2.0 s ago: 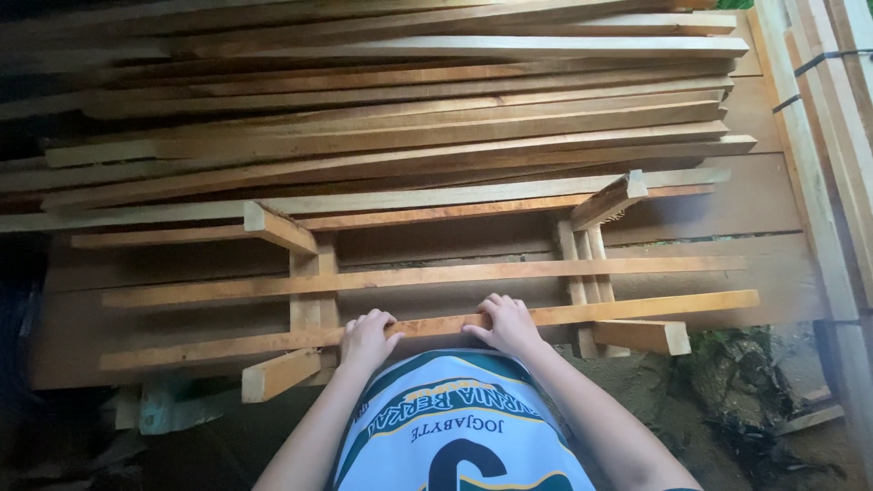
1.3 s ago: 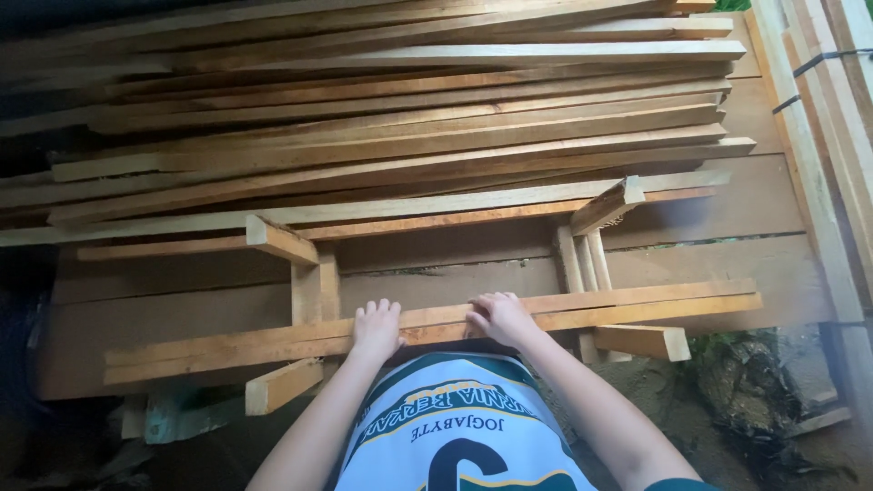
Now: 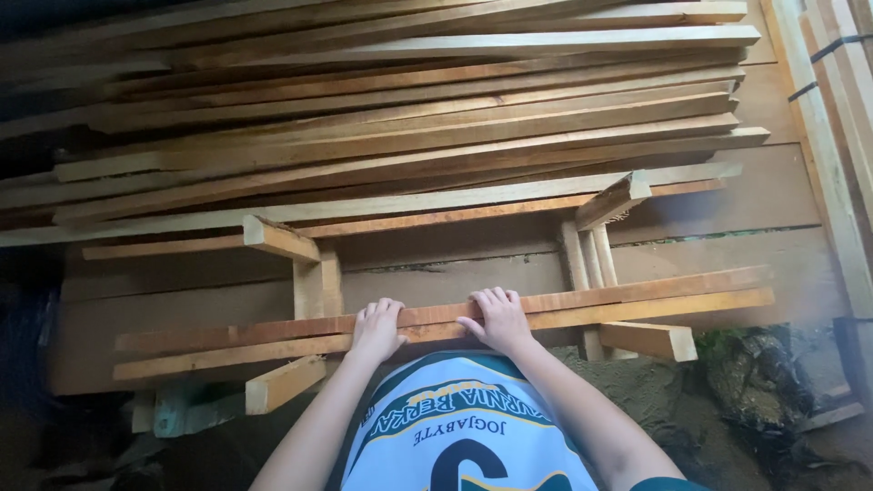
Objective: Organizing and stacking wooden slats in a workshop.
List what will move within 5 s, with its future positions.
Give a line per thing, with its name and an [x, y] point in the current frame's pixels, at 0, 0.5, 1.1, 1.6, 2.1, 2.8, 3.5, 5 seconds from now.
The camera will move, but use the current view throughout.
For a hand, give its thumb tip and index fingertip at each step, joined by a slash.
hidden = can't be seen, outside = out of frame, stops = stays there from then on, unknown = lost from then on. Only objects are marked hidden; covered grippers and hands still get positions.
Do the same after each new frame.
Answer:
golden wooden slat with a dark knot: [439, 331] [439, 335] [439, 315] [434, 292] stops
reddish-brown wooden slat: [439, 314] [436, 317] [436, 299] [431, 274] stops
orange wooden slat: [409, 220] [409, 220] [409, 220] [409, 220] [413, 220] [453, 230] [450, 331] [444, 324]
left hand: [403, 340]/[400, 309] [408, 351]/[401, 313] [405, 331]/[402, 293] [416, 282]/[399, 244] [375, 248]/[371, 231] [387, 260]/[389, 235] [419, 349]/[416, 329] [422, 338]/[417, 326]
right hand: [458, 323]/[471, 300] [452, 340]/[467, 309] [469, 322]/[464, 284] [469, 260]/[478, 222] [479, 226]/[481, 211] [479, 242]/[516, 243] [480, 340]/[494, 319] [468, 337]/[478, 316]

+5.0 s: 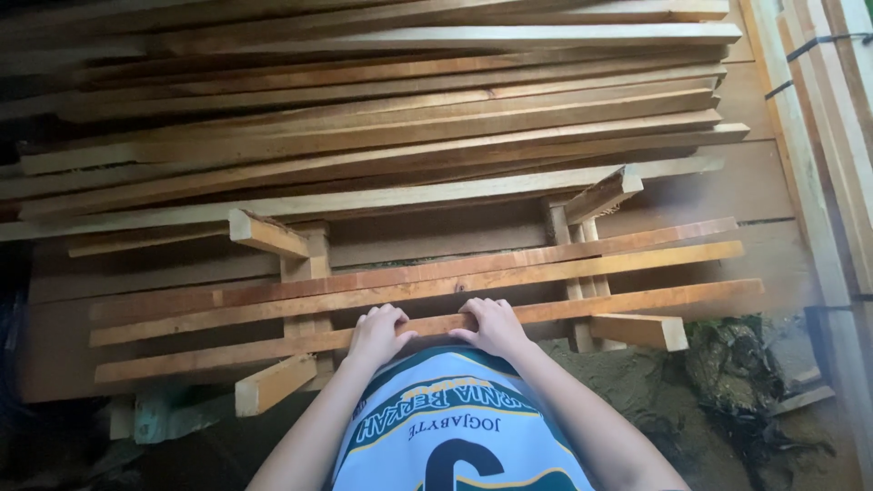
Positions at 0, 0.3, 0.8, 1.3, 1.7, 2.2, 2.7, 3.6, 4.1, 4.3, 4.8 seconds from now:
golden wooden slat with a dark knot: [420, 289] [420, 289] [420, 289] [420, 289] [417, 290] [424, 309] [424, 307] [431, 322] stops
shorter pale yellow wooden slat: [423, 128] [423, 128] [423, 128] [423, 128] [423, 128] [423, 128] [423, 128] [423, 128] [423, 128] [436, 136] [435, 163]
left hand: [409, 337]/[404, 325] [409, 334]/[404, 323] [412, 338]/[407, 322] [411, 341]/[406, 325] [403, 319]/[396, 292] [409, 326]/[397, 308] [416, 337]/[398, 303] [404, 304]/[396, 294] [400, 178]/[381, 137] [395, 181]/[381, 149] [385, 200]/[378, 176]
right hand: [456, 335]/[465, 313] [451, 332]/[464, 319] [447, 336]/[463, 321] [447, 332]/[461, 316] [462, 304]/[473, 278] [462, 313]/[476, 295] [455, 314]/[476, 296] [456, 284]/[465, 287] [459, 170]/[472, 119] [465, 172]/[468, 131] [482, 190]/[484, 165]

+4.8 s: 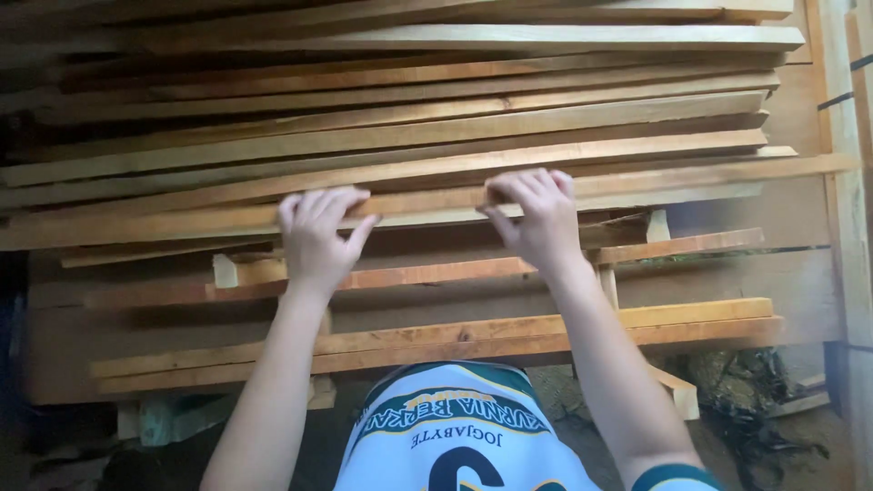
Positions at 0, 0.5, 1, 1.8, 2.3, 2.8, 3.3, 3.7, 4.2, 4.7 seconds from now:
reddish-brown wooden slat: [426, 273] [426, 273] [426, 273] [426, 273] [426, 273] [421, 267] [423, 317] stops
shorter pale yellow wooden slat: [430, 200] [427, 309] [439, 318] [434, 319] [435, 312] [449, 287] [438, 306] [440, 291] [441, 291] [442, 299]
left hand: [379, 221]/[371, 196] [391, 313]/[387, 300] [392, 315]/[387, 311] [405, 325]/[389, 311] [406, 326]/[394, 305] [408, 301]/[398, 260] [405, 322]/[396, 310] [402, 305]/[395, 283] [408, 315]/[398, 280] [408, 319]/[400, 292]
right hand: [484, 211]/[486, 187] [476, 311]/[476, 294] [463, 309]/[471, 305] [454, 319]/[465, 305] [452, 322]/[466, 297] [458, 295]/[468, 270] [457, 316]/[468, 296] [455, 300]/[459, 277] [457, 297]/[464, 273] [447, 306]/[456, 286]

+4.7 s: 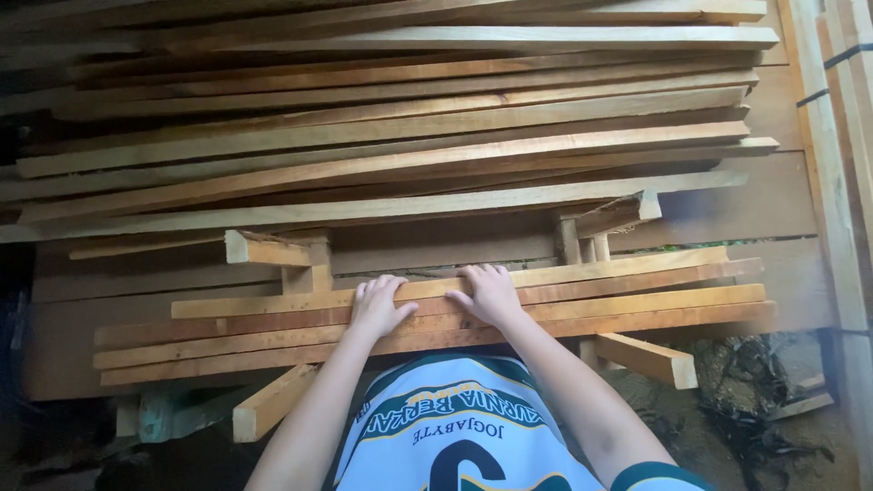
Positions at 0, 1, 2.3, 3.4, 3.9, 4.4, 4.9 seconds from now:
shorter pale yellow wooden slat: [447, 286] [452, 286] [449, 282] [453, 258] stops
long bowed tan wooden slat: [387, 162] [387, 162] [387, 162] [387, 162] [409, 163] [431, 269] [429, 280]
left hand: [413, 307]/[405, 282] [413, 356]/[407, 287] [412, 352]/[406, 282] [388, 214]/[376, 195] [344, 187]/[336, 157] [361, 293]/[366, 255] [391, 298]/[392, 273]
right hand: [452, 294]/[460, 275] [442, 297]/[472, 287] [440, 294]/[467, 284] [455, 187]/[467, 154] [480, 176]/[484, 140] [501, 289]/[516, 253] [478, 288]/[483, 265]

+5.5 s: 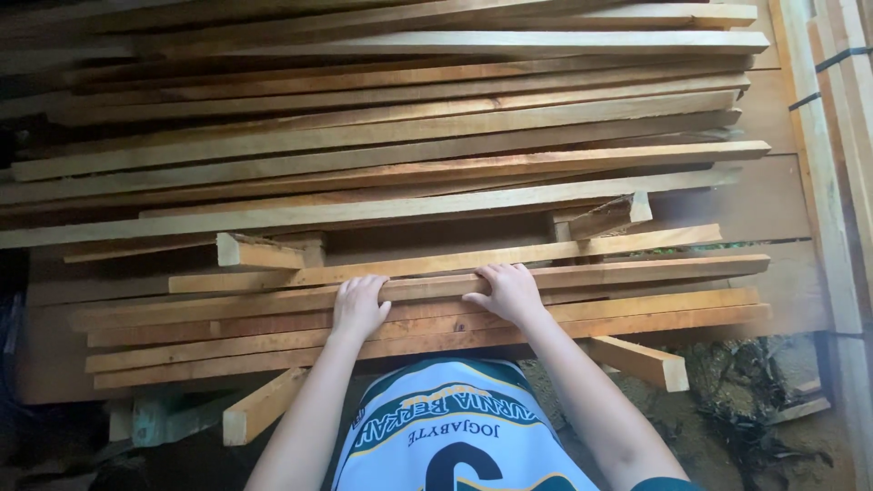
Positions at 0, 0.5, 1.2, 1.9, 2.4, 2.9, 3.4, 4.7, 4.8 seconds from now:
shorter pale yellow wooden slat: [445, 262] [445, 257] [437, 338] [446, 341] stops
long bowed tan wooden slat: [424, 288] [423, 281] [423, 281] [428, 275] [426, 291] [425, 295] [423, 295] [423, 313] [421, 309]
left hand: [387, 305]/[386, 281] [392, 271]/[376, 244] [392, 349]/[380, 338] [396, 287]/[386, 275] [406, 306]/[396, 289] [403, 307]/[389, 293] [406, 318]/[388, 295] [397, 332]/[388, 317] [397, 324]/[391, 305]
right hand: [470, 297]/[477, 274] [461, 262]/[477, 245] [468, 339]/[481, 321] [470, 282]/[480, 268] [463, 297]/[470, 276] [447, 306]/[469, 289] [441, 307]/[467, 292] [454, 324]/[475, 309] [456, 317]/[467, 297]

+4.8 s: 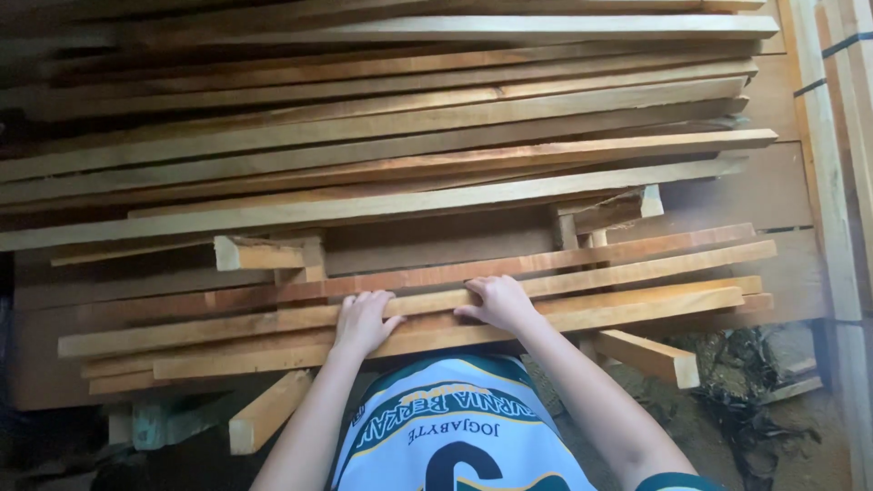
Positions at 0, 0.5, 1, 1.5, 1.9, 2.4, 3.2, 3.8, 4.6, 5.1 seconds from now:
left hand: [400, 318]/[393, 299] [413, 318]/[392, 302] [414, 320]/[394, 299] [415, 325]/[398, 292] [418, 325]/[397, 293] [421, 324]/[397, 290] [419, 326]/[392, 273] [414, 325]/[394, 273] [424, 311]/[397, 283] [403, 287]/[394, 288]
right hand: [459, 312]/[470, 290] [450, 308]/[474, 296] [453, 297]/[465, 284] [456, 303]/[465, 285] [437, 310]/[470, 299] [443, 310]/[474, 294] [441, 286]/[451, 272] [441, 288]/[446, 269] [438, 318]/[457, 278] [437, 277]/[454, 283]

